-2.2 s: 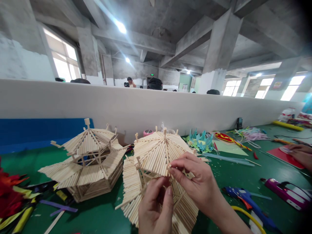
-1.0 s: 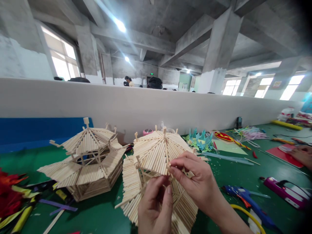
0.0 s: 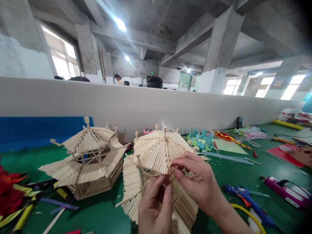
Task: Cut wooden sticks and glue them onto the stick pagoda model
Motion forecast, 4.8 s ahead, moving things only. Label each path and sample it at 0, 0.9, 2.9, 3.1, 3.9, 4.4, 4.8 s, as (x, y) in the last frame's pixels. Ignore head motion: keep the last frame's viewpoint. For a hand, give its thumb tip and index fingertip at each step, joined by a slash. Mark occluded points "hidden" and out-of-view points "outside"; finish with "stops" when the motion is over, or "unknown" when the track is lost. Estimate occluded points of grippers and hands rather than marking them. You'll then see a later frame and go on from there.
left hand: (172, 188)/(170, 178) (171, 187)/(170, 178) (144, 200)/(139, 195) (165, 190)/(162, 181) (169, 189)/(163, 179) stops

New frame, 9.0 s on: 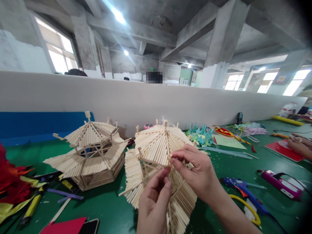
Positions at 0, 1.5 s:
right hand: (174, 160)/(170, 158) (178, 162)/(172, 151)

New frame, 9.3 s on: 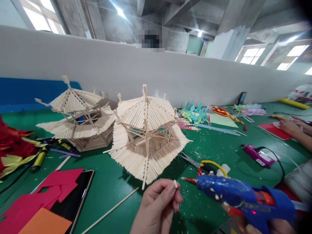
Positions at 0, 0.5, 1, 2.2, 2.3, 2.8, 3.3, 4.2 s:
blue hot glue gun: hidden (227, 155) (220, 158) stops
short wooden stick piece: (175, 185) (158, 173) (134, 156) (141, 120) stops

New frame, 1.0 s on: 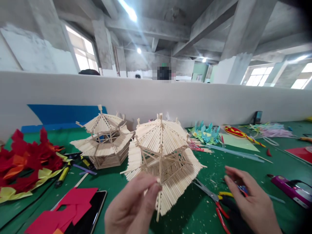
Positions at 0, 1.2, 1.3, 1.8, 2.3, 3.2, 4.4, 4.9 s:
short wooden stick piece: (158, 181) (159, 144) stops
left hand: (160, 187)/(159, 183) (154, 150)/(158, 145) (154, 150)/(158, 145) stops
right hand: (227, 179)/(227, 171) (166, 151)/(162, 145) stops

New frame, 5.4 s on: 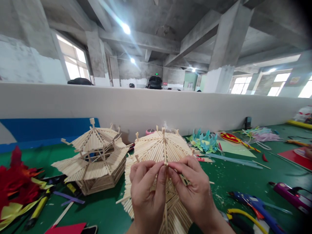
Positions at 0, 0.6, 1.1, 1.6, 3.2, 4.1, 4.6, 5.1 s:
black smartphone: (90, 231) (90, 231) (90, 231) (90, 231) (90, 231) outside outside outside
orange paper piece: hidden hidden outside outside outside outside (108, 233) outside
red paper pieces: (67, 229) (67, 229) (67, 229) (67, 229) outside outside stops
left hand: (162, 171)/(166, 165) (158, 177)/(161, 167) (125, 233)/outside outside outside outside outside/(138, 223) outside
right hand: (172, 171)/(166, 166) (177, 174)/(171, 165) (211, 212)/(209, 197) outside outside outside outside/(189, 231) outside

